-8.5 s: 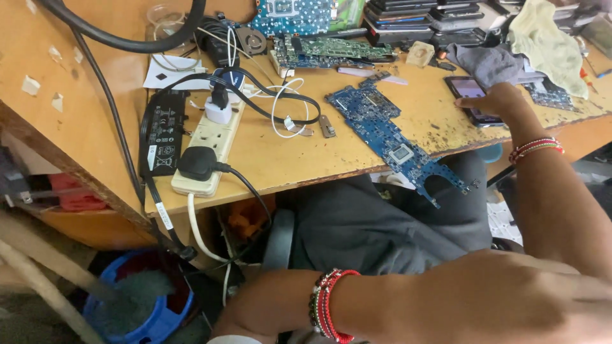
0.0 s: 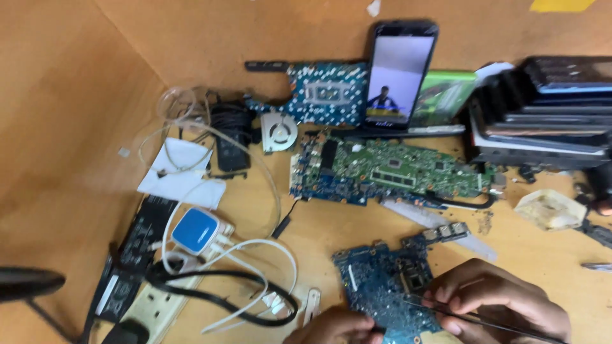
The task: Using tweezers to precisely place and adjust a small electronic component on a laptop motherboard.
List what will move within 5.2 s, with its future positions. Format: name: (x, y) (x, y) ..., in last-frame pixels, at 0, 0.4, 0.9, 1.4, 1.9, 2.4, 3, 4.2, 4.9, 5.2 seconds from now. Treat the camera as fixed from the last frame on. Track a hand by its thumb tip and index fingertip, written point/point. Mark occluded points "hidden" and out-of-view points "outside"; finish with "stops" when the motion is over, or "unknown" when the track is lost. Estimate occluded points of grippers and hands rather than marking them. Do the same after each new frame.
black tweezers: (483, 323) (482, 339) (469, 330) (467, 332) (468, 334) (470, 333) (469, 337) (490, 323) (490, 321) (487, 325)
small black chip: (379, 331) (367, 318) (371, 317) (370, 320) (371, 322) (371, 323) (371, 323) hidden hidden outside
left hand: (374, 316)/(376, 321) (366, 315)/(368, 305) (371, 323)/(370, 304) (371, 325)/(371, 306) (371, 326)/(370, 306) (372, 328)/(370, 310) (373, 330)/(369, 312) outside outside outside/(349, 335)
right hand: (441, 320)/(449, 313) (431, 328)/(436, 326) (422, 326)/(430, 321) (421, 326)/(428, 325) (421, 326)/(428, 325) (421, 324)/(430, 327) (421, 330)/(432, 329) (440, 312)/(450, 306) (435, 306)/(446, 304) (436, 315)/(443, 308)

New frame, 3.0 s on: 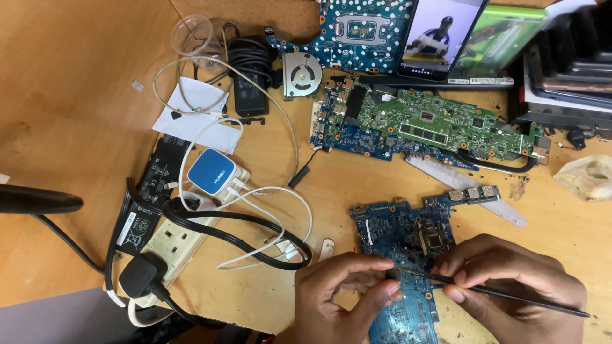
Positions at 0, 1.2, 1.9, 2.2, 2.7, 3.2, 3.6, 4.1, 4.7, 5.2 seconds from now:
black tweezers: (495, 293) (522, 281) (521, 279) (517, 283) (518, 293) (509, 289) (513, 297) (499, 308) (500, 316) (474, 304)
small black chip: (393, 274) hidden hidden (370, 295) (410, 308) (418, 303) (426, 295) (414, 294) (404, 283) (399, 283)
left hand: (395, 280)/(391, 264) (421, 333)/(400, 318) (372, 319)/(361, 306) (375, 297)/(367, 286) (416, 311)/(409, 297) (428, 308)/(416, 298) (423, 290)/(425, 286) (418, 293)/(426, 281) (403, 286)/(404, 278) (400, 286)/(397, 279)
right hand: (443, 284)/(455, 285) (466, 268)/(478, 263) (460, 263)/(473, 261) (461, 271)/(470, 264) (456, 270)/(462, 269) (448, 270)/(455, 268) (453, 266)/(450, 276) (439, 288)/(439, 278) (438, 299)/(446, 292) (433, 302)/(426, 285)

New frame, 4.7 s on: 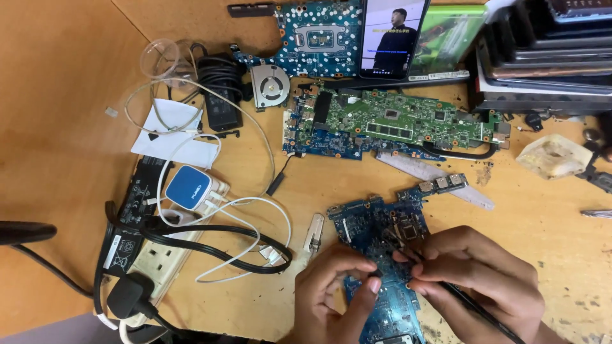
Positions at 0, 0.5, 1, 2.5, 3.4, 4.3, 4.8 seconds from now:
black tweezers: (459, 294) (440, 287) (460, 275) (456, 286) (454, 285) (460, 271) (459, 269)
left hand: (375, 276)/(376, 269) (374, 277)/(372, 271) (368, 273)/(363, 265) (370, 275)/(366, 267) (371, 275)/(368, 268) stops
right hand: (404, 284)/(410, 278) (404, 289)/(395, 273) (424, 277)/(413, 259) (396, 278)/(408, 281) (394, 276)/(404, 279) (409, 277)/(410, 269) (408, 279)/(410, 269)

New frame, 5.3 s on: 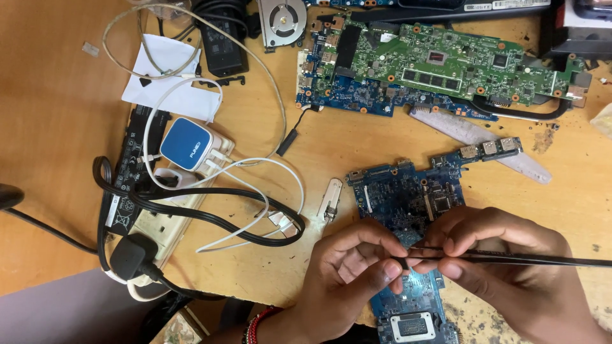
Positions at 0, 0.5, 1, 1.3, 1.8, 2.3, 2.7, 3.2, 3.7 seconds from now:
black tweezers: (512, 258) (507, 254) (506, 253) (506, 250) (505, 248) (507, 247) (512, 246) (541, 240) outside
small black chip: (402, 263) (401, 264) (400, 266) (401, 266) (403, 269) (405, 271) (407, 271) (397, 279) (394, 296)
black smartphone: (430, 3) (430, 3) (430, 3) (430, 3) (430, 3) (430, 3) (430, 3) (430, 3) outside
left hand: (397, 265)/(400, 256) (395, 265)/(398, 257) (396, 266)/(400, 259) (396, 266)/(400, 259) (398, 268)/(402, 261) (399, 270)/(405, 263) (401, 271)/(406, 262) (390, 273)/(401, 276) (391, 295)/(401, 293)
right hand: (445, 264)/(447, 255) (445, 263)/(446, 253) (445, 262)/(446, 255) (446, 262)/(446, 253) (447, 263)/(449, 252) (449, 264)/(452, 253) (460, 259)/(454, 246) (497, 194)/(479, 185) outside

